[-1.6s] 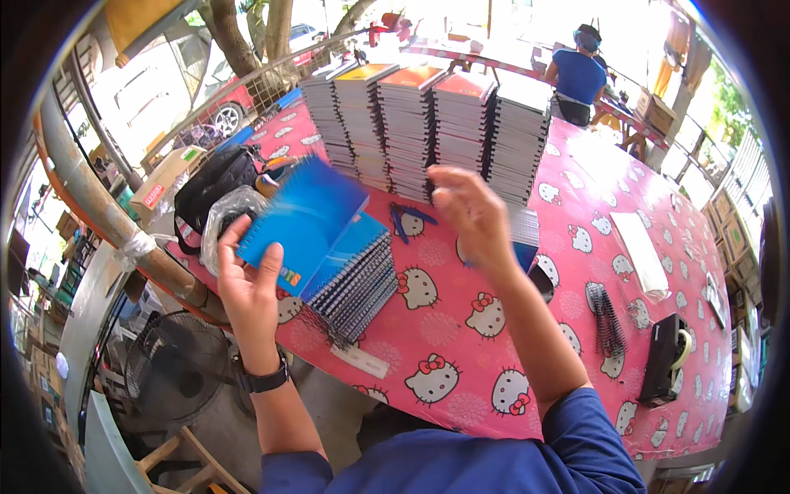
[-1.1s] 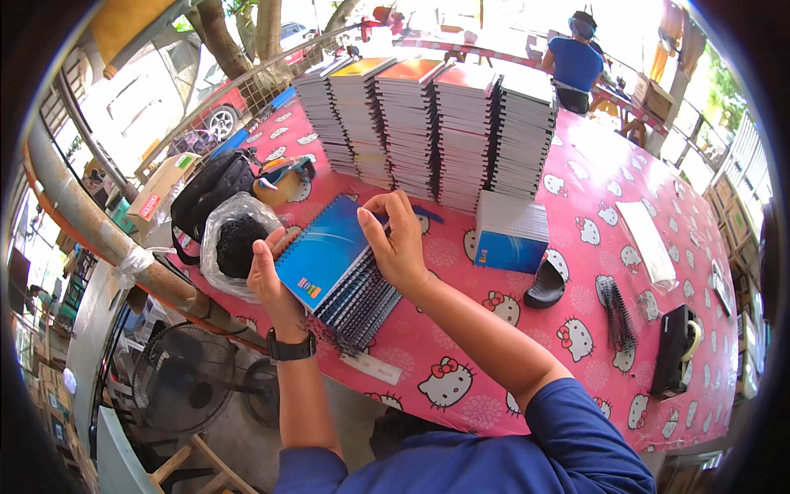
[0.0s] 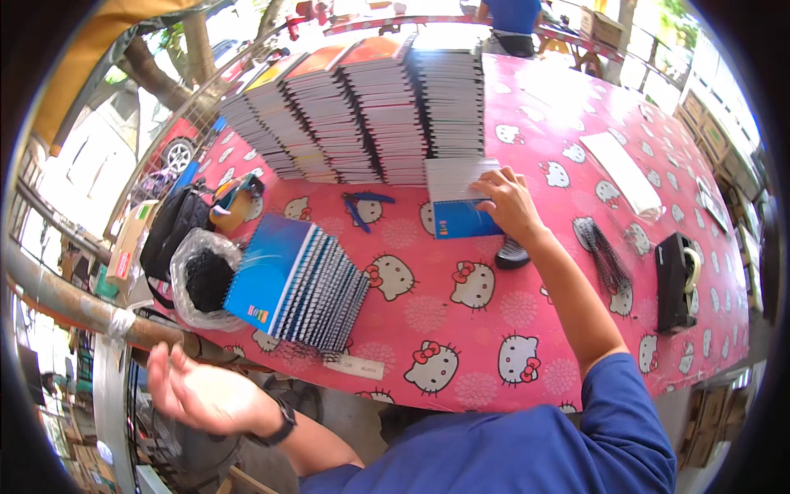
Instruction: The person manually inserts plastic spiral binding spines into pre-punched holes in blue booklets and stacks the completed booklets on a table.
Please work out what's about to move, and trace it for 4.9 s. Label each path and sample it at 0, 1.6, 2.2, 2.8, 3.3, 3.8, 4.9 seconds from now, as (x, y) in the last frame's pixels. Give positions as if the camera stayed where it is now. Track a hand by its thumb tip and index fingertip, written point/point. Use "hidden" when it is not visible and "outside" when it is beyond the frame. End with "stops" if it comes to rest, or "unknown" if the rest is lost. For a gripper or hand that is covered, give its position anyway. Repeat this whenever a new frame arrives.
blue booklet: (467, 219) (502, 280) (504, 285) (496, 281) (464, 285) (470, 298) (472, 299)
curved black rubber pad: (512, 253) (512, 253) (512, 253) (512, 253) (509, 245) (516, 284) (512, 289)
black spiral coil: hidden hidden (551, 280) (539, 287) (540, 309) (532, 311) (504, 301)
left hand: (179, 386)/(153, 359) (467, 290)/(474, 283) (481, 295)/(483, 286) (490, 291)/(491, 273) (512, 307)/(506, 294) (482, 312)/(476, 303) (472, 299)/(457, 282)
right hand: (473, 206)/(470, 188) (575, 212)/(574, 210) (530, 286)/(523, 273) (519, 294)/(508, 270) (513, 274)/(511, 231) (534, 295)/(517, 287) (524, 298)/(504, 282)

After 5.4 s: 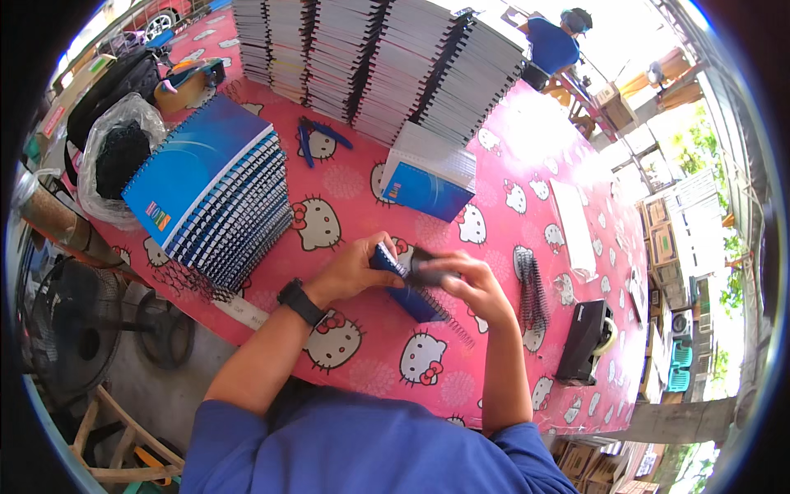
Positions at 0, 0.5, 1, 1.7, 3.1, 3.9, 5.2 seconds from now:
blue booklet: (409, 287) (410, 283) (412, 291) (383, 307) (193, 159) stops
blue booklet: (427, 193) (427, 193) (427, 193) (427, 193) (429, 183) (380, 295) (396, 288)
curved black rubber pad: (431, 269) (420, 247) (411, 257) stops
black spiral coil: (438, 306) (427, 286) (424, 271) (387, 288) (215, 182) stops
left hand: (402, 284)/(393, 259) (404, 277)/(396, 258) (409, 281)/(404, 267) (388, 296)/(387, 275) (154, 366)/(75, 364) (365, 292)/(358, 281) (412, 302)/(416, 290)
right hand: (451, 282)/(434, 263) (425, 268)/(422, 246) (419, 282)/(425, 258) (398, 299)/(410, 284) (445, 176)/(453, 167) (408, 307)/(412, 295) (488, 287)/(487, 277)

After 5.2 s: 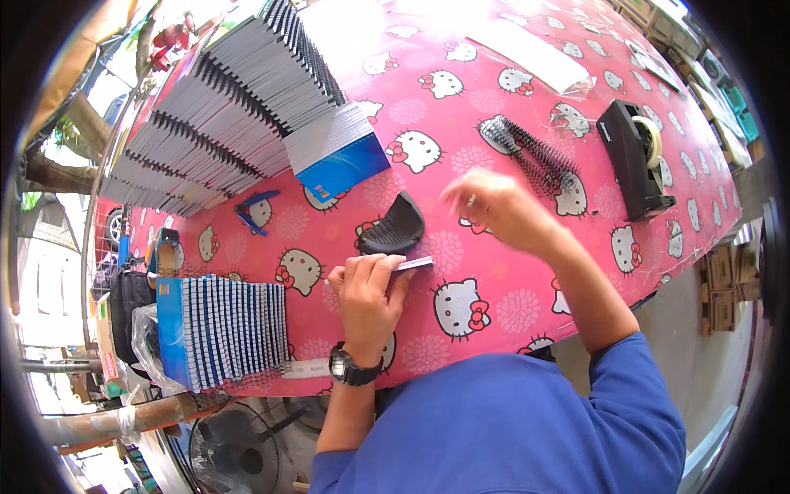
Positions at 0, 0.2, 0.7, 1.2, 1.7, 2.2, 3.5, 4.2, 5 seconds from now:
blue booklet: (389, 268) (392, 266) (395, 265) (387, 266) (390, 265) (391, 261) (402, 230) (415, 231) (434, 237)
curved black rubber pad: (394, 226) (394, 226) (394, 226) (394, 226) (398, 222) (424, 213) (432, 210) (455, 219) (432, 206)
black spiral coil: (475, 205) (464, 237) (461, 241) (449, 256) (460, 263) (470, 274) (454, 232) (467, 243) (454, 242)
left hand: (407, 270)/(400, 259) (413, 265)/(404, 258) (416, 263)/(406, 258) (435, 267)/(425, 249) (449, 274)/(436, 260) (444, 273)/(432, 263) (423, 235)/(386, 195) (413, 234)/(384, 219) (429, 246)/(404, 225)
right hand: (465, 201)/(457, 191) (446, 252)/(438, 241) (444, 258)/(434, 246) (456, 250)/(425, 230) (410, 242)/(392, 187) (429, 240)/(415, 206) (446, 218)/(427, 212) (463, 214)/(438, 214) (444, 216)/(436, 208)

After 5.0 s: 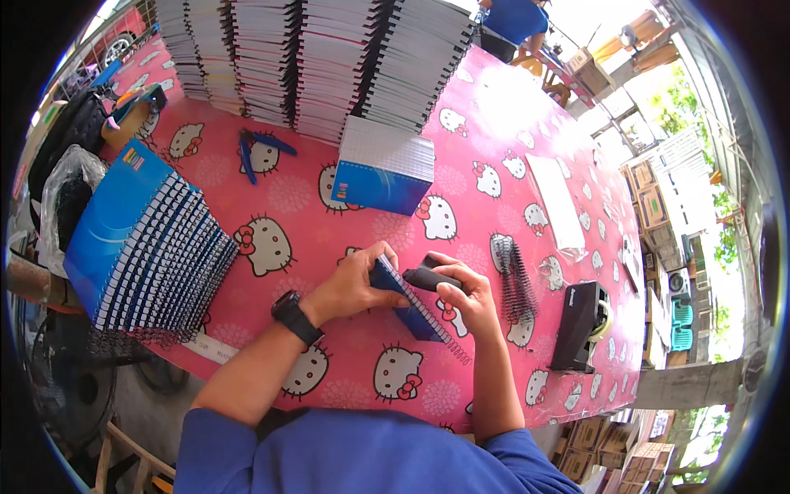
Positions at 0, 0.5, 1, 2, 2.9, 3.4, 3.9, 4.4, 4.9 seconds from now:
blue booklet: (409, 300) (419, 304) (407, 303) (151, 351) (105, 218) stops
blue booklet: (380, 189) (380, 189) (380, 189) (380, 189) (380, 189) (378, 175) (370, 254) (390, 241) (378, 253)
curved black rubber pad: (432, 277) (443, 263) (443, 250) stops
black spiral coil: (430, 316) (428, 304) (419, 285) (102, 265) (87, 203) (87, 203) hidden hidden hidden
left hand: (404, 307)/(394, 274) (416, 303)/(404, 273) (404, 298)/(404, 279) (144, 353)/(42, 218) (53, 257)/(62, 223) (161, 404)/(133, 409) (388, 275)/(412, 230) (393, 236)/(401, 231) (388, 248)/(395, 240)
right hand: (449, 297)/(433, 280) (439, 276)/(449, 252) (404, 296)/(419, 271) (84, 300)/(55, 256) (190, 169)/(198, 138) (397, 161)/(398, 156) (378, 259)/(375, 240) (494, 262)/(503, 257) (521, 259)/(530, 245)

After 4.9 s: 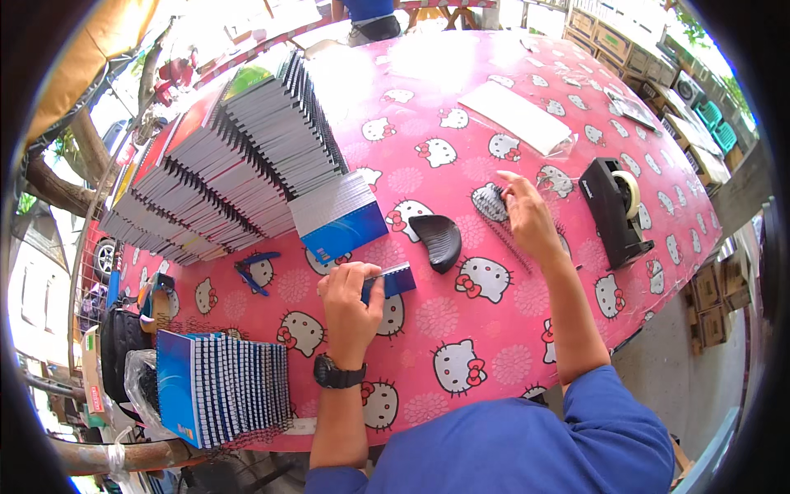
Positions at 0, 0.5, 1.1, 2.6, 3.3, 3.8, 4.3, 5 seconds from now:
blue booklet: (377, 285) (384, 284) (383, 285) (378, 295) (377, 292) (380, 292) (378, 297) (392, 298)
curved black rubber pad: (438, 240) (438, 240) (438, 240) (438, 240) (425, 245) (427, 233) (472, 238) (434, 272)
black spiral coil: (509, 204) (449, 262) (440, 272) (448, 294) (457, 292) (469, 310) (465, 300) (452, 312)
left hand: (380, 277)/(380, 268) (394, 282)/(390, 273) (395, 284)/(392, 273) (421, 295)/(415, 282) (421, 298)/(416, 281) (421, 305)/(413, 289) (405, 305)/(393, 292) (407, 306)/(400, 265)
right hand: (505, 198)/(504, 179) (437, 269)/(428, 262) (442, 272)/(422, 269) (447, 253)/(454, 242) (431, 276)/(420, 230) (429, 267)/(423, 226) (480, 250)/(472, 237) (436, 298)/(427, 281)

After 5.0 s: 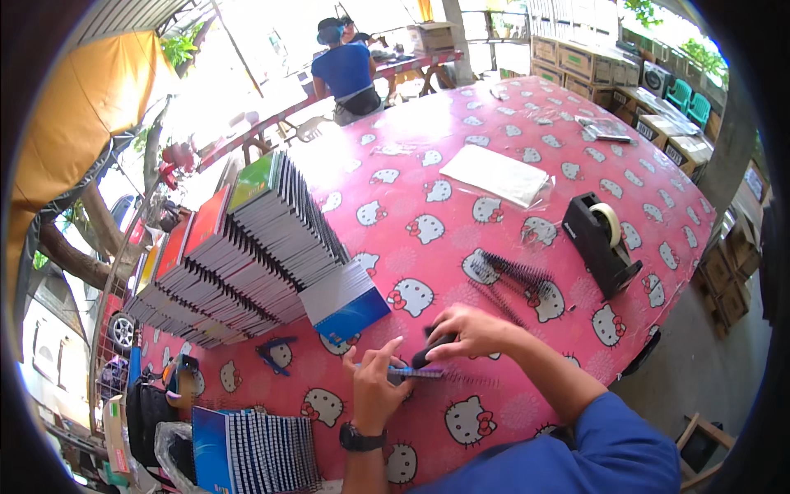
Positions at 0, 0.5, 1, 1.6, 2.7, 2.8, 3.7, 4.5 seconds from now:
blue booklet: (400, 373) (405, 377) (419, 375) (422, 363) (400, 407) (392, 420) (214, 457) (214, 457)
blue booklet: (352, 317) (352, 317) (352, 317) (352, 317) (352, 317) (352, 317) (352, 317) (324, 344)
curved black rubber pad: (433, 346) (429, 341) (434, 340) (444, 320) (450, 334) stops
black spiral coil: (457, 377) (441, 380) (440, 377) (426, 353) (400, 392) (390, 404) (234, 462) (234, 462)
left hand: (415, 378)/(402, 344) (402, 377)/(375, 347) (412, 376)/(394, 362) (413, 362)/(392, 353) (388, 405)/(375, 399) (381, 416)/(366, 409) (193, 460)/(190, 449) (329, 444)/(301, 434)
right hand: (436, 369)/(429, 354) (439, 368)/(424, 355) (433, 369)/(424, 352) (430, 343)/(428, 303) (387, 412)/(390, 391) (382, 422)/(380, 405) (228, 403)/(225, 396) (352, 327)/(348, 327)

